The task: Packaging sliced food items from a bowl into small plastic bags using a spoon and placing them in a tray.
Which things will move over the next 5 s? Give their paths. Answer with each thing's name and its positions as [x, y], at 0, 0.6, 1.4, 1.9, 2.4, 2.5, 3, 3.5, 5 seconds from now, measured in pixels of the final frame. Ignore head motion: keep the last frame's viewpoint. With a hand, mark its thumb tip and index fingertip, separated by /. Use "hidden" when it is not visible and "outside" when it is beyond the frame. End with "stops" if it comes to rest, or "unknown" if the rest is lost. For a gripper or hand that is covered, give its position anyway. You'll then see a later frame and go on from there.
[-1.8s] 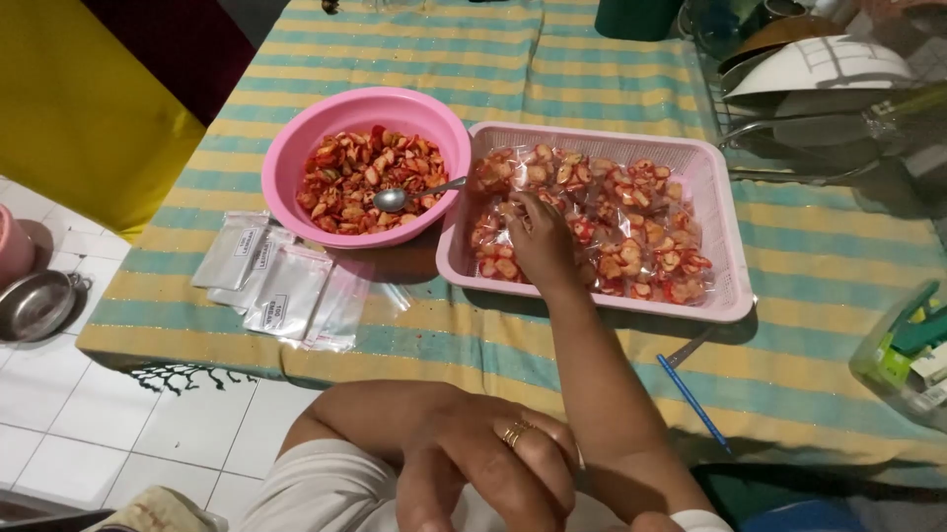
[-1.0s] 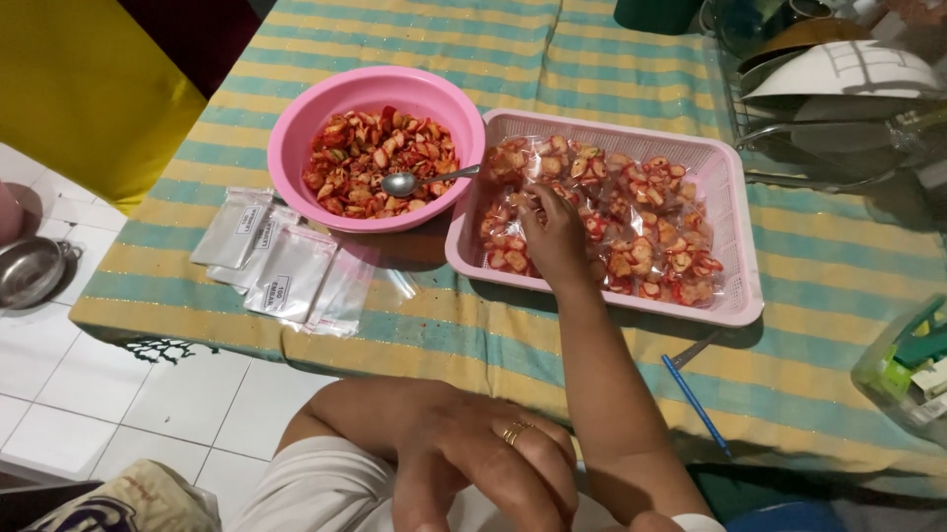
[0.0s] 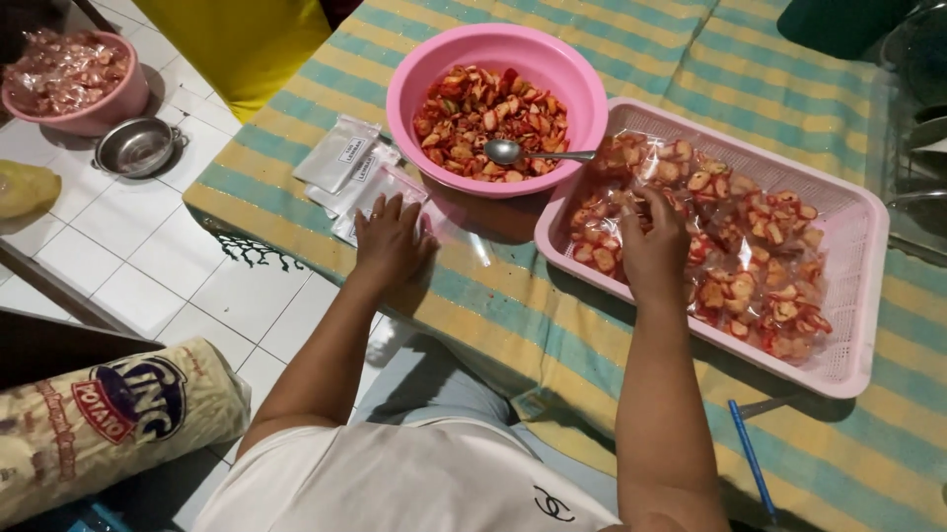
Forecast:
small clear plastic bag: [454, 236] [450, 226] [501, 238] [624, 217] [658, 217] [659, 216] [645, 210] [632, 196] [628, 192]
left hand: [432, 239]/[419, 207] [452, 244]/[445, 226] [508, 244]/[514, 232] [606, 223]/[620, 208] [638, 210]/[650, 160] [659, 203]/[638, 127] [645, 178]/[641, 178] [632, 170]/[624, 179] [605, 146]/[604, 153]
right hand: [621, 213]/[631, 190] [620, 215]/[630, 191] [628, 203]/[633, 187] [653, 194]/[670, 169] [706, 206]/[753, 190] [720, 211]/[769, 202] [686, 208]/[733, 188] [672, 204]/[708, 181] [693, 205]/[696, 209]

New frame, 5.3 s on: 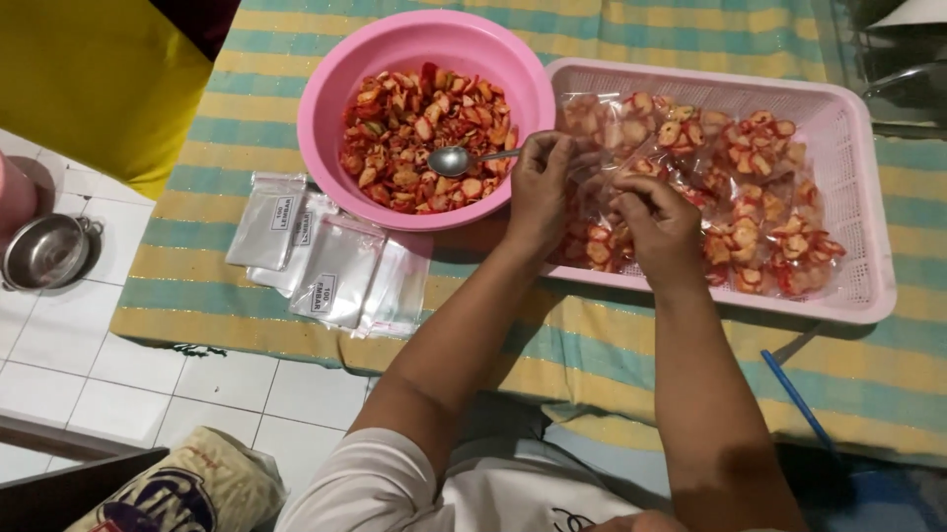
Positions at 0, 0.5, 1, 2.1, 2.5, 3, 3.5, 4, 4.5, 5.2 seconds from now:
small clear plastic bag: [595, 183] [599, 181] [606, 185] [610, 185] [611, 183] [621, 187] [637, 196] [643, 198] [640, 185] [597, 189]
left hand: [565, 138]/[567, 138] [590, 141]/[588, 138] [591, 150]/[591, 140] [597, 160]/[614, 131] [597, 161]/[612, 130] [608, 171]/[626, 139] [631, 192]/[637, 146] [639, 204]/[646, 166] [644, 191]/[645, 135] [578, 153]/[546, 100]
right hand: [623, 193]/[618, 181] [610, 210]/[612, 165] [629, 211]/[623, 167] [630, 221]/[629, 157] [630, 226]/[618, 172] [637, 230]/[627, 161] [648, 234]/[641, 151] [662, 235]/[653, 143] [639, 223]/[674, 132] [582, 233]/[566, 192]

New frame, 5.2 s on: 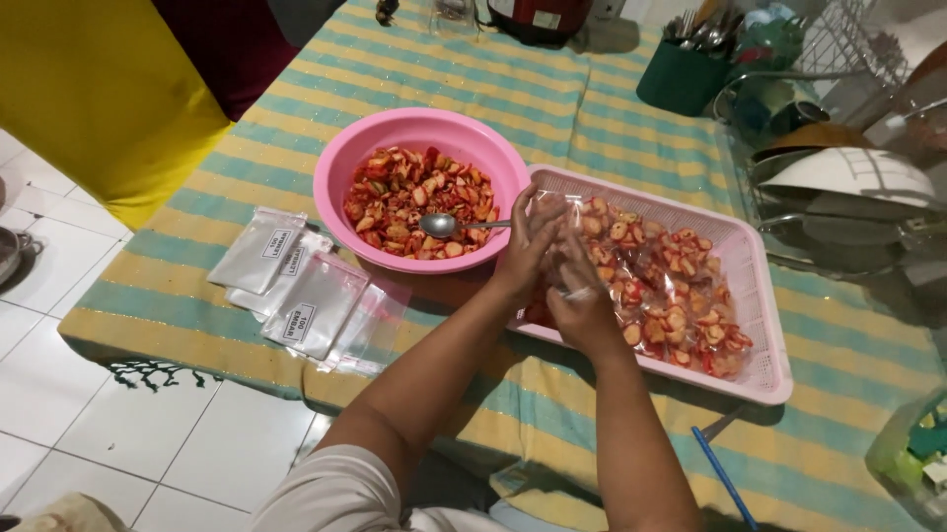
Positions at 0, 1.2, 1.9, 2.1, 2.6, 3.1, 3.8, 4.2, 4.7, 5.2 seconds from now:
left hand: [553, 222]/[531, 183] [559, 222]/[561, 208] [560, 219]/[561, 207] [563, 221]/[563, 210] [562, 225]/[564, 206] [556, 224]/[559, 211] [553, 213]/[556, 208] [538, 202]/[540, 202] [545, 202]/[538, 203] [555, 202]/[543, 206]
right hand: [550, 290]/[541, 253] [546, 294]/[550, 246] [544, 294]/[561, 239] [544, 293]/[561, 237] [538, 300]/[563, 233] [537, 301]/[561, 235] [537, 300]/[559, 238] [551, 291]/[549, 250] [605, 264]/[610, 248] [625, 271]/[632, 255]

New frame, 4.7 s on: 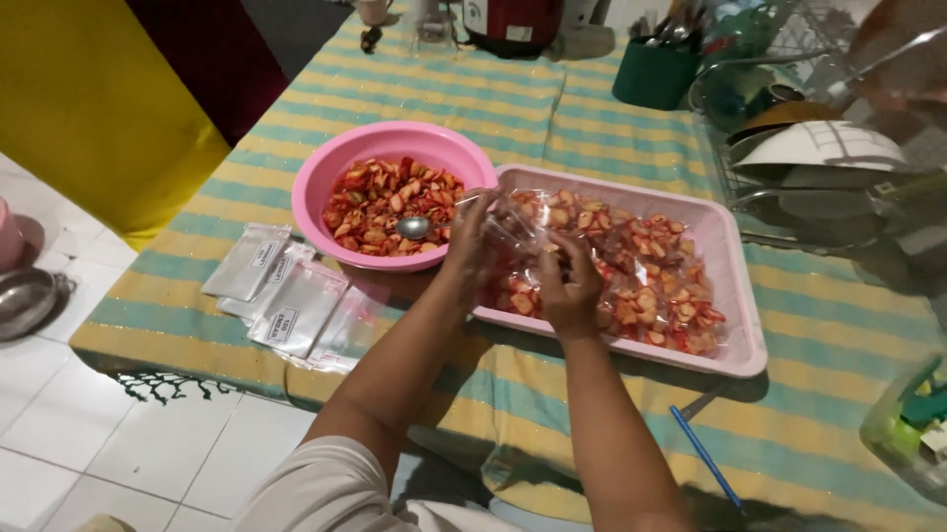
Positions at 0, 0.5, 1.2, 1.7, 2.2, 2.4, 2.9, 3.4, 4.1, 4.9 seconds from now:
metal spoon: [435, 226] [435, 226] [435, 226] [435, 226] [435, 226] [435, 226] [418, 224] [384, 147] [378, 200] [413, 180]
small clear plastic bag: [511, 228] [527, 239] [530, 232] [489, 220] [308, 154] [286, 133] [267, 128] [268, 126] [281, 123] [311, 124]
left hand: [491, 195]/[488, 197] [502, 194]/[494, 199] [495, 194]/[490, 198] [460, 189]/[469, 191] [263, 151]/[274, 146] [244, 144]/[258, 138] [232, 145]/[243, 140] [235, 145]/[245, 142] [239, 138]/[250, 133] [259, 119]/[266, 121]
right hand: [548, 248]/[549, 231] [568, 253]/[572, 236] [580, 247]/[584, 231] [558, 242]/[561, 224] [522, 243]/[527, 222] [471, 219]/[471, 189] [451, 231]/[458, 232] [412, 164]/[415, 164] [409, 201]/[405, 198] [454, 177]/[448, 180]

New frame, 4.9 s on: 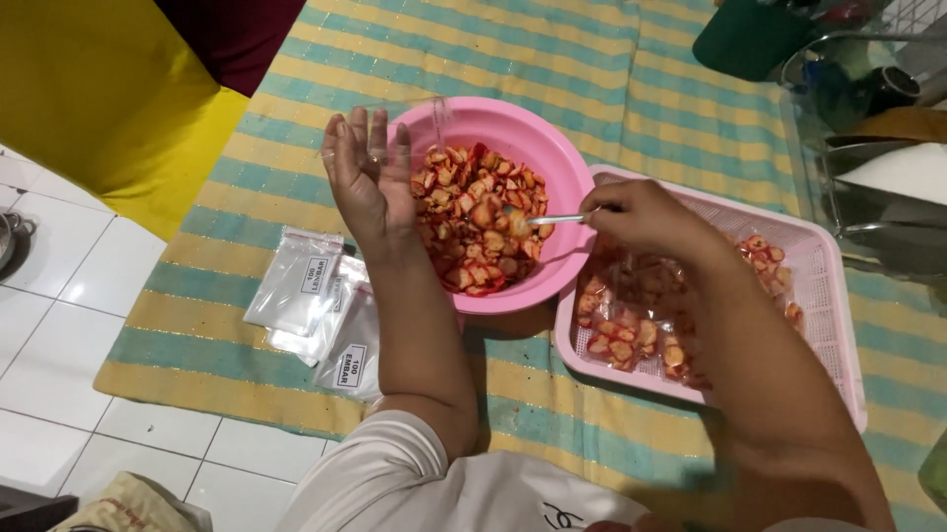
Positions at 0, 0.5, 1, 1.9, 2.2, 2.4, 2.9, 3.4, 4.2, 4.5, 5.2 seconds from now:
metal spoon: [536, 222] [541, 160] [519, 156] [533, 105] [525, 66] [584, 44] [531, 237] [530, 250] [515, 262] stops
small clear plastic bag: [400, 133] [411, 131] [439, 141] [493, 117] [482, 103] [468, 96] [445, 104] [447, 100] [457, 87] [457, 93] [450, 94]
left hand: [338, 129]/[338, 124] [344, 125]/[346, 126] [374, 112]/[373, 113] [442, 125]/[429, 99] [432, 123]/[436, 103] [424, 123]/[422, 105] [398, 128]/[398, 109] [400, 126]/[398, 105] [413, 123]/[409, 101] [407, 124]/[408, 104] [401, 122]/[403, 104]
right hand: [591, 226]/[576, 222] [624, 161]/[608, 167] [593, 148]/[579, 156] [597, 82]/[601, 102] [640, 44]/[637, 72] [673, 47]/[666, 54] [576, 239]/[580, 247] [572, 248]/[574, 258] [551, 255]/[551, 258] [555, 253]/[551, 261] [558, 252]/[551, 252]

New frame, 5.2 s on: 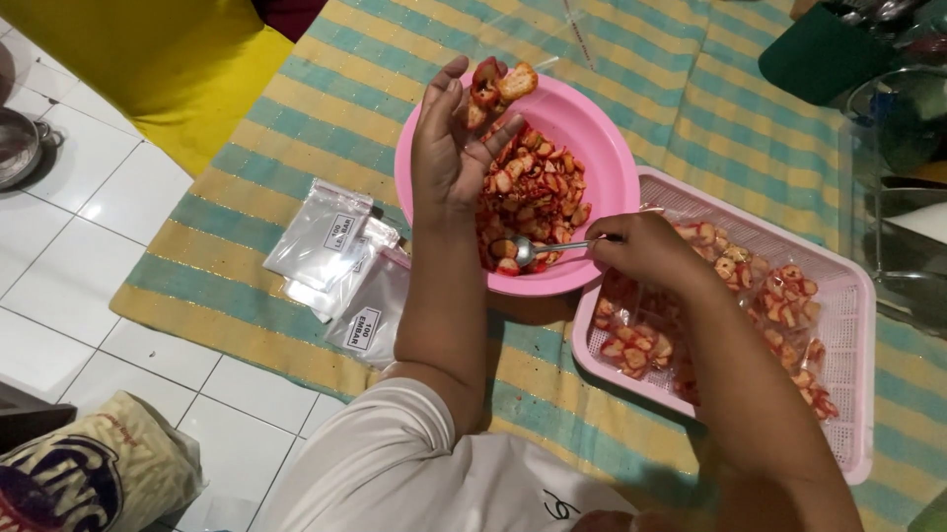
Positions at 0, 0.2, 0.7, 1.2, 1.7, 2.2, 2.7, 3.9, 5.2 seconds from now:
metal spoon: [547, 248] [544, 248] [557, 223] [541, 240] [538, 238] [537, 239] [539, 241] [708, 71] [669, 15]
small clear plastic bag: [515, 64] [514, 62] [513, 64] [514, 65] [515, 66] [514, 67] [514, 68] [535, 74] [514, 73]
left hand: [458, 86]/[463, 67] [459, 84]/[461, 65] [458, 84]/[460, 65] [458, 84]/[462, 66] [459, 84]/[463, 66] [460, 85]/[462, 66] [460, 85]/[462, 66] [473, 85]/[477, 68] [495, 86]/[478, 56]
right hand: [593, 247]/[585, 247] [590, 249]/[581, 255] [599, 228]/[592, 233] [583, 244]/[578, 259] [586, 239]/[572, 249] [587, 242]/[570, 249] [587, 248]/[569, 248] [800, 79]/[776, 90] [755, 31]/[745, 18]

